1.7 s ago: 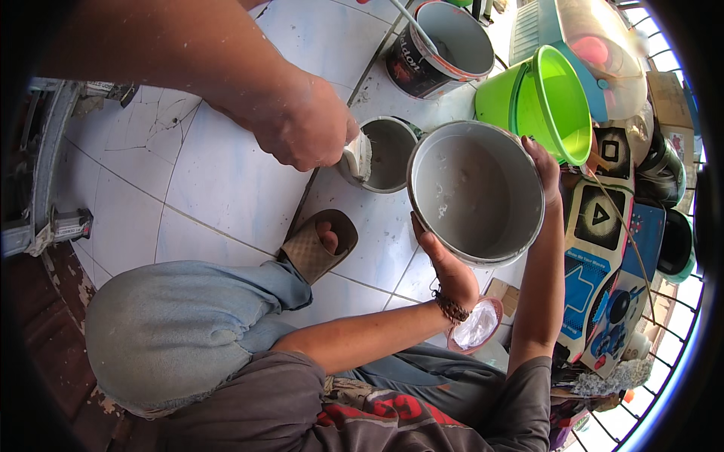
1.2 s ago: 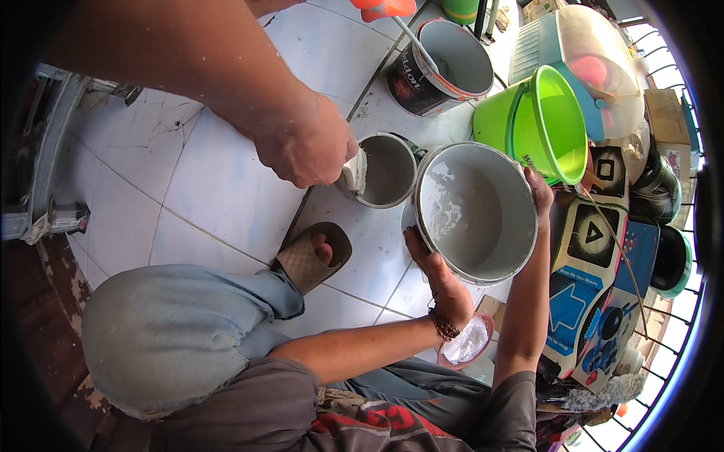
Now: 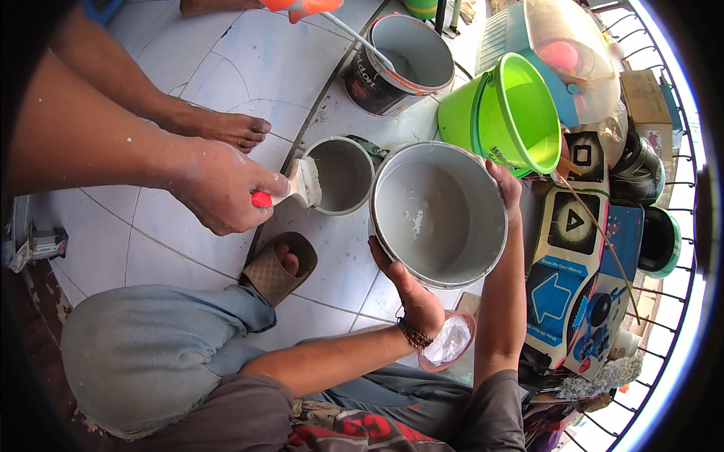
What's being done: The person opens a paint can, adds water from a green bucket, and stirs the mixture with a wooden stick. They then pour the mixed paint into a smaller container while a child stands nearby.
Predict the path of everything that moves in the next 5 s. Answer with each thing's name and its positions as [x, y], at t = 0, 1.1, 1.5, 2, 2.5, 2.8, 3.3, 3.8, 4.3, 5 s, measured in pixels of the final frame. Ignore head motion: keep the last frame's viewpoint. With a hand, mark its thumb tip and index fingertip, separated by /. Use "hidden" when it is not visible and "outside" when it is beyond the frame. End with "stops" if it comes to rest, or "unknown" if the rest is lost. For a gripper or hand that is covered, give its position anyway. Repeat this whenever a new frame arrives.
black paint can: [439, 215] [440, 215] [440, 214] [433, 210] [435, 214] [436, 216] [431, 213] [431, 211] [465, 215] [527, 286]
left hand: [391, 266]/[382, 235] [385, 264]/[382, 231] [389, 267]/[381, 234] [383, 268]/[382, 236] [378, 268]/[387, 238] [376, 264]/[381, 235] [372, 263]/[377, 233] [372, 253]/[377, 225] [399, 222]/[400, 196] [527, 306]/[494, 260]
right hand: [493, 162]/[456, 152] [495, 160]/[456, 148] [497, 159]/[452, 147] [486, 154]/[448, 146] [487, 154]/[445, 148] [483, 157]/[445, 151] [466, 150]/[441, 154] [470, 144]/[448, 150] [528, 191]/[504, 177] [573, 288]/[550, 265]

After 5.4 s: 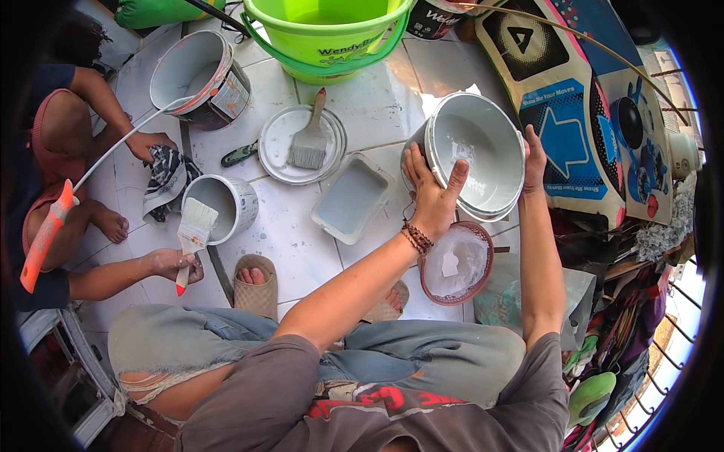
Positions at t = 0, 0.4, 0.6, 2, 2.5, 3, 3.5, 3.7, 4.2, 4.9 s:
black paint can: [468, 157] [453, 145] [452, 148] [446, 139] stops
left hand: [467, 168]/[412, 147] [450, 143]/[405, 129] [449, 146]/[403, 131] [442, 250]/[432, 254] [445, 188]/[414, 154] [428, 167]/[404, 129] [259, 150]/[256, 150] [260, 144]/[257, 140] [261, 141]/[264, 136] [257, 150]/[258, 139]
right hand: [528, 129]/[503, 129] [507, 133]/[493, 122] [505, 138]/[497, 124] [517, 126]/[496, 121] [517, 131]/[481, 129] [525, 120]/[498, 119] [344, 132]/[352, 131] [337, 134]/[344, 133] [337, 133]/[345, 136] [332, 133]/[337, 143]

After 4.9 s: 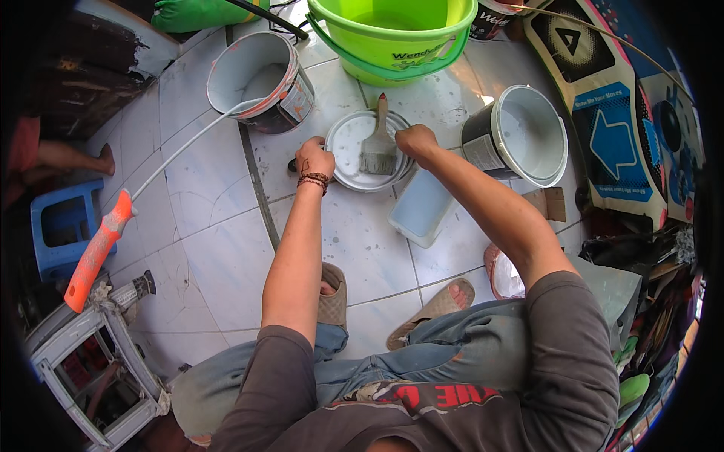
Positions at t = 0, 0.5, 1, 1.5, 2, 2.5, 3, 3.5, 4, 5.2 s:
white paint can lid: [366, 150] [358, 154] [360, 154] [529, 132] [527, 130] [528, 128] [532, 134] stops
wide paintbrush with gray bristles: [379, 144] [369, 144] [372, 145] [549, 131] stops
left hand: [323, 154]/[322, 143] [316, 163]/[315, 152] [312, 171]/[308, 160] [485, 118]/[481, 110] [496, 109]/[491, 106] [502, 109]/[492, 102] [305, 176]/[300, 177] [426, 200]/[427, 188] [405, 371]/[419, 356] unknown
right hand: [399, 136]/[403, 145] [391, 135]/[393, 143] [410, 132]/[411, 142] [570, 131]/[562, 138] [570, 124]/[561, 135] [578, 128]/[571, 128] [583, 158]/[578, 145] [370, 178]/[365, 165] [423, 367]/[403, 345] outside/[450, 451]

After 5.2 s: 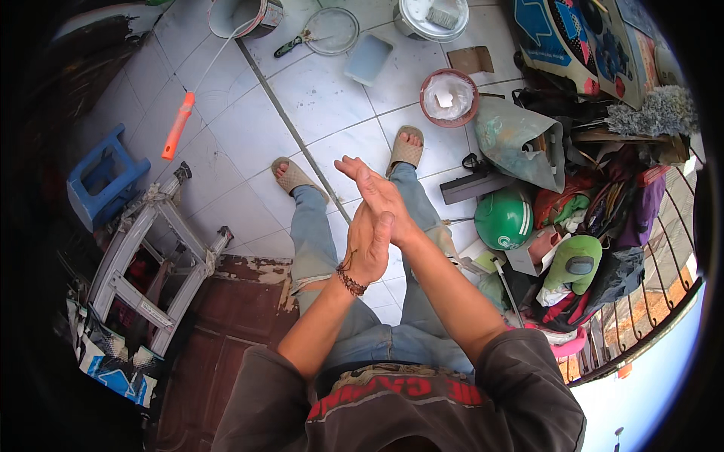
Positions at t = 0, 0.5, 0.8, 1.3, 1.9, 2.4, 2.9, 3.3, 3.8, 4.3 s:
left hand: [373, 207]/[386, 205] [275, 203]/[295, 199] [249, 221]/[289, 207] [278, 245]/[284, 262] [152, 257]/[164, 266] [57, 228]/[65, 224] [33, 205]/[35, 205] [31, 210]/[32, 210] [35, 205]/[37, 205] unknown
right hand: [377, 158]/[348, 150] [261, 157]/[248, 155] [246, 191]/[256, 174] [313, 181]/[323, 175] [226, 170]/[253, 169] [50, 130]/[64, 122] [26, 195]/[29, 194] [22, 202]/[24, 197] [29, 181]/[31, 178] unknown

